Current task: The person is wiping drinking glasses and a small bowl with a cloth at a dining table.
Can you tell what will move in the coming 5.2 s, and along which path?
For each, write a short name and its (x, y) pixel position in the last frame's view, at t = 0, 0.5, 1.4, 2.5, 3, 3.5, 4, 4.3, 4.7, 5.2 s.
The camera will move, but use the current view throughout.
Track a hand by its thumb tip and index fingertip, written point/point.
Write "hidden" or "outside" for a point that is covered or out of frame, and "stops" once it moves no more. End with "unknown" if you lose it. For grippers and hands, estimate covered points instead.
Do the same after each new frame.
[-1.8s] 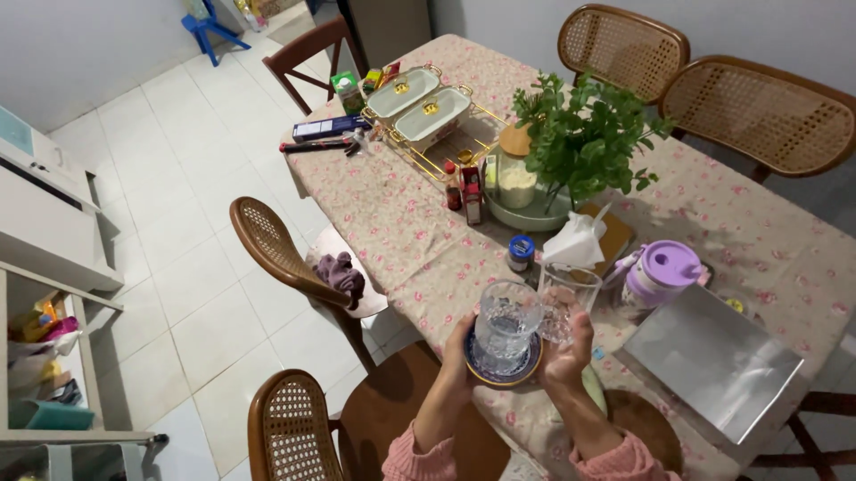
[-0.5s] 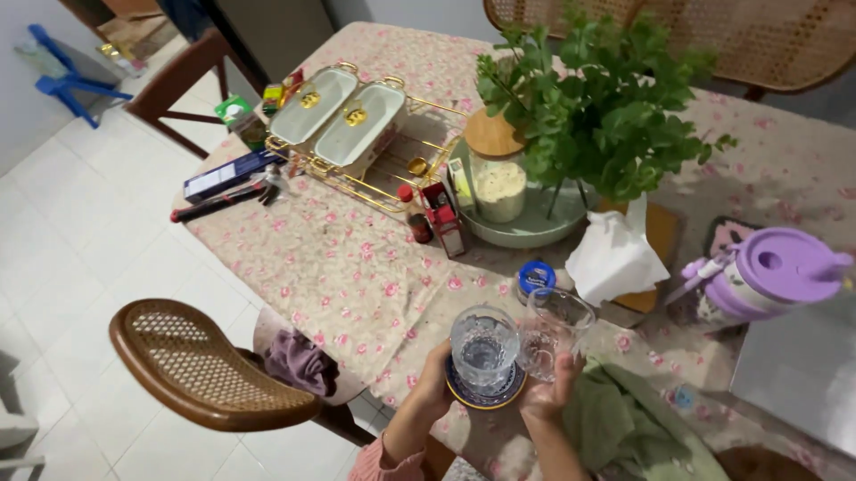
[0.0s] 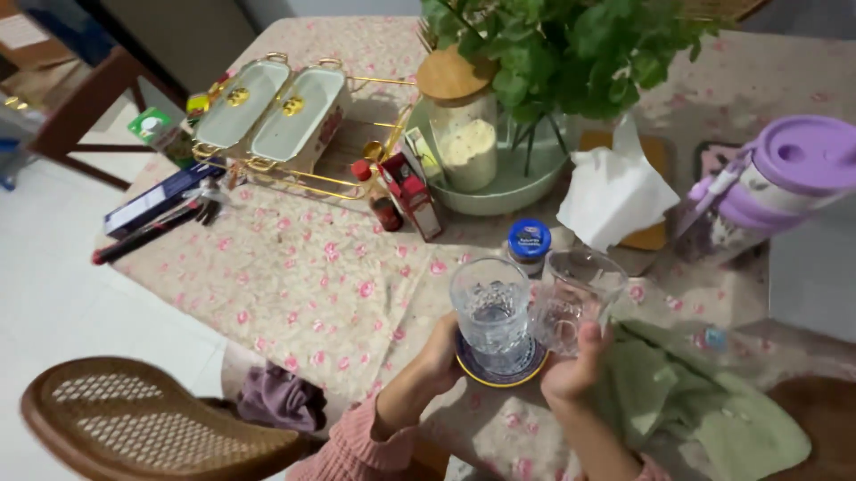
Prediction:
clear textured drinking glass: (575, 301) (599, 328) (601, 331) (572, 335) (568, 328) stops
clear textured drinking glass: (491, 299) (520, 294) (521, 303) (456, 334) (458, 328) (404, 298) (441, 284) (444, 285) (440, 293) (440, 293)
clear textured drinking glass: (500, 342) (516, 338) (517, 344) (485, 359) (491, 355) (490, 350) (490, 350) (490, 350) (490, 350) (482, 354)
dark blue patterned bowl with yellow rim: (502, 351) (519, 347) (521, 350) (496, 363) stops
left hand: (467, 313)/(502, 322) (494, 304)/(523, 317) (495, 316)/(512, 327) (506, 349)/(440, 294) (512, 356)/(443, 298) (441, 313)/(395, 273) (470, 299)/(430, 270) (468, 305)/(426, 260) (443, 339)/(393, 303) (512, 368)/(459, 317)
right hand: (589, 333)/(581, 297) (616, 358)/(595, 307) (619, 360)/(596, 310) (582, 362)/(581, 316) (559, 355)/(574, 315) (571, 349)/(580, 311) (568, 353)/(577, 312) (564, 352)/(575, 311) (572, 340)/(585, 306) (584, 348)/(579, 307)

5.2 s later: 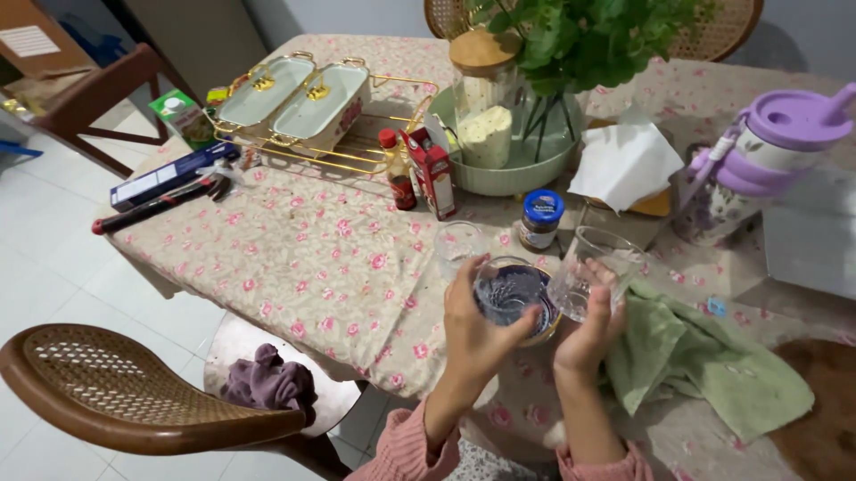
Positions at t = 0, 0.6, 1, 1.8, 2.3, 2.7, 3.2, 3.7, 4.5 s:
clear textured drinking glass: (591, 274) (597, 274) (597, 275) (421, 295) (428, 298) stops
clear textured drinking glass: (506, 294) (394, 249) stops
dark blue patterned bowl with yellow rim: (522, 303) (522, 303) (522, 303) (522, 303) (522, 303) (516, 300) (368, 261) (342, 289) (345, 285)
light green cloth: (698, 361) (698, 361) (698, 361) (698, 361) (698, 361) (698, 361) (698, 361) (698, 361) (650, 344)
left hand: (535, 308)/(485, 257) (417, 254)/(372, 230) (413, 261)/(355, 235) (450, 304)/(399, 276) (446, 309)/(379, 284) (534, 352)/(528, 345) (399, 318)/(400, 320) (368, 317)/(370, 313) (512, 352)/(515, 336)
right hand: (603, 292)/(595, 263) (611, 294)/(597, 263) (604, 295)/(601, 265) (550, 318)/(562, 271) (576, 291)/(569, 269) (616, 293)/(586, 270) (612, 291)/(584, 279) (560, 279)/(550, 279) (634, 310)/(656, 322)

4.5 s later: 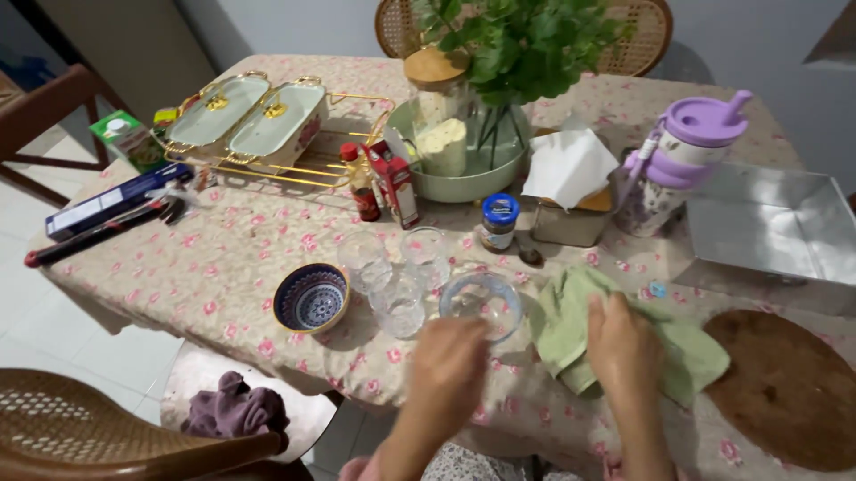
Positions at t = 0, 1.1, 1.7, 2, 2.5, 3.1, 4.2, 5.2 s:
clear glass bowl with light blue rim: (480, 306) (480, 306) (480, 306) (480, 306) (480, 306) (480, 306) (480, 306) (576, 289)
light green cloth: (609, 331) (614, 284) (617, 278) (627, 285) (624, 284) (633, 269) (640, 257) (617, 301)
left hand: (484, 348)/(486, 331) (664, 309)/(641, 262) (611, 252)/(599, 245) (631, 269)/(602, 238) (631, 263)/(617, 269) (617, 267)/(608, 236) (627, 299)/(631, 272) (555, 283)/(540, 281)
right hand: (592, 301)/(612, 310) (595, 307)/(606, 275) (642, 279)/(652, 263) (644, 281)/(642, 269) (642, 267)/(614, 260) (659, 277)/(655, 253) (666, 258)/(675, 249) (600, 275)/(607, 257)

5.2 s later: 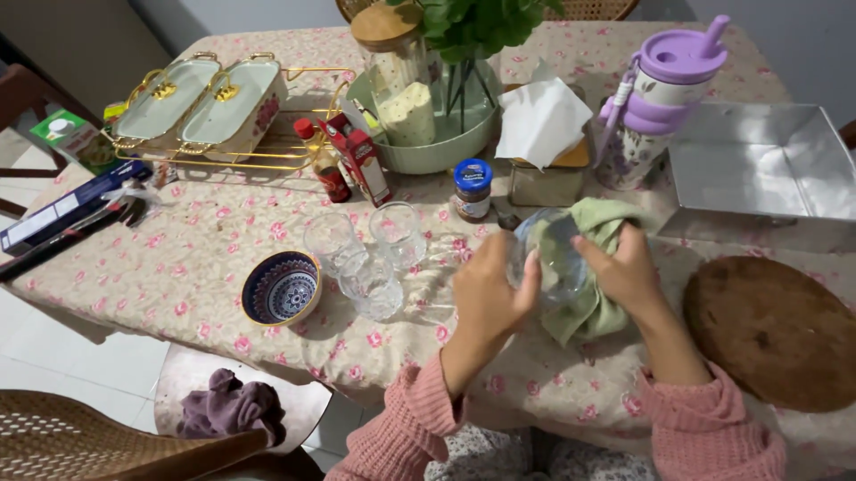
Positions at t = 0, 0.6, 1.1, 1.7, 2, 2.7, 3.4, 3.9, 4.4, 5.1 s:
clear glass bowl with light blue rim: (548, 257) (559, 251) (555, 257) (567, 269) (562, 261) (549, 266) (523, 229) (521, 259) (515, 253) (530, 277)
light green cloth: (595, 265) (625, 251) (595, 287) (586, 324) (577, 315) (586, 293) (566, 257) (566, 263) (553, 272) (578, 296)
left hand: (528, 253)/(512, 252) (522, 229)/(560, 222) (538, 243)/(533, 222) (573, 271)/(549, 235) (559, 260)/(528, 221) (509, 227)/(513, 251) (500, 230)/(519, 243) (501, 228)/(516, 244) (482, 229)/(503, 249) (492, 231)/(499, 253)
right hand: (577, 239)/(583, 220) (597, 222)/(616, 214) (581, 265)/(586, 252) (591, 260)/(565, 257) (580, 255)/(563, 249) (612, 220)/(615, 245) (538, 307)/(530, 276) (575, 245)/(583, 217) (575, 249)/(569, 235) (576, 281)/(561, 247)

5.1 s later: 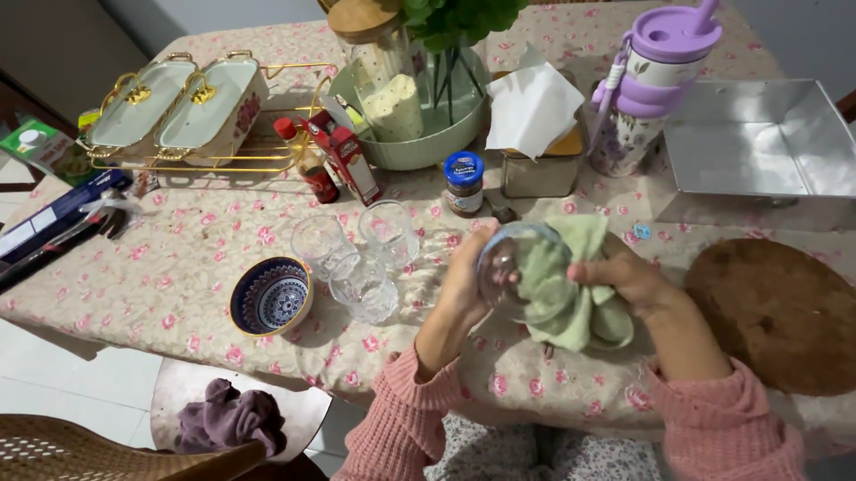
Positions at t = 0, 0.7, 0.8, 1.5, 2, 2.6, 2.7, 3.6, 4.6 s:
clear textured drinking glass: (365, 290) (365, 290) (365, 290) (365, 290) (365, 290) (365, 290) (365, 290) (365, 290) (421, 312)
clear glass bowl with light blue rim: (523, 267) (524, 246) (527, 251) (540, 253) (547, 257) (563, 234) (562, 235) (555, 222) (547, 233)
light green cloth: (572, 283) (555, 260) (557, 266) (581, 274) (605, 247) (616, 261) (613, 264) (669, 252) (585, 285)
left hand: (483, 222)/(491, 244) (514, 244)/(516, 221) (514, 248)/(514, 220) (546, 281)/(532, 221) (519, 257)/(526, 216) (534, 272)/(539, 222) (536, 279)/(552, 238) (531, 261)/(535, 229) (439, 320)/(399, 290)
right hand: (570, 269)/(554, 234) (531, 302)/(532, 274) (540, 300)/(537, 274) (565, 276)/(566, 250) (575, 231)/(590, 218) (604, 223)/(624, 215) (599, 222)/(624, 215) (774, 194)/(737, 190) (584, 265)/(588, 256)

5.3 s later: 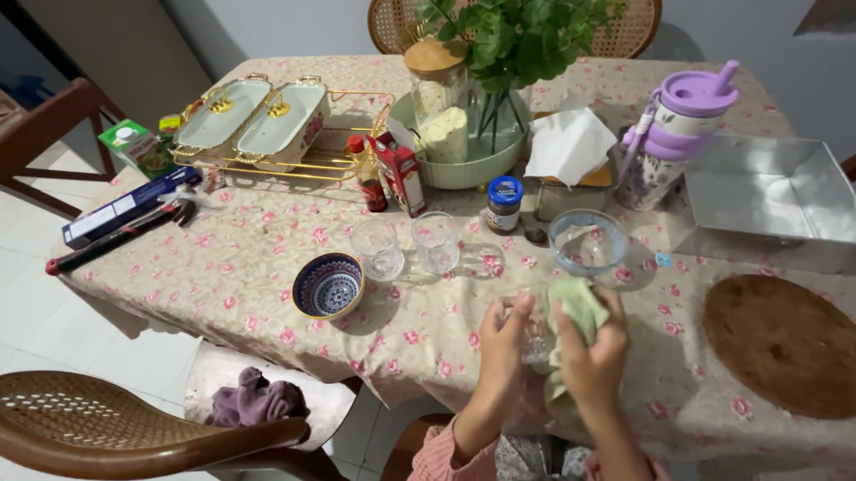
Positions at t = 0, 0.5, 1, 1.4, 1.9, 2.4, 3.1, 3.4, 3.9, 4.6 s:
clear textured drinking glass: (532, 327) (539, 330) (547, 334) (546, 315) (532, 317) (541, 320) (530, 315) (543, 328) (538, 323) (520, 328)
light green cloth: (575, 323) (557, 316) (577, 341) (591, 317) (577, 327) (581, 339) (589, 343) (585, 346) (577, 327) (568, 333)
left hand: (524, 299)/(529, 307) (513, 301)/(516, 294) (516, 297)/(538, 296) (587, 319)/(537, 286) (550, 298)/(526, 284) (558, 301)/(528, 278) (560, 333)/(527, 292) (551, 352)/(542, 285) (537, 346)/(543, 287) (530, 332)/(529, 283)
right hand: (560, 311)/(568, 299) (519, 350)/(527, 333) (595, 330)/(581, 343) (587, 319)/(582, 316) (568, 337)/(581, 309) (582, 312)/(583, 305) (592, 321)/(594, 328) (586, 368)/(566, 333) (576, 344)/(567, 332) (592, 369)/(574, 321)

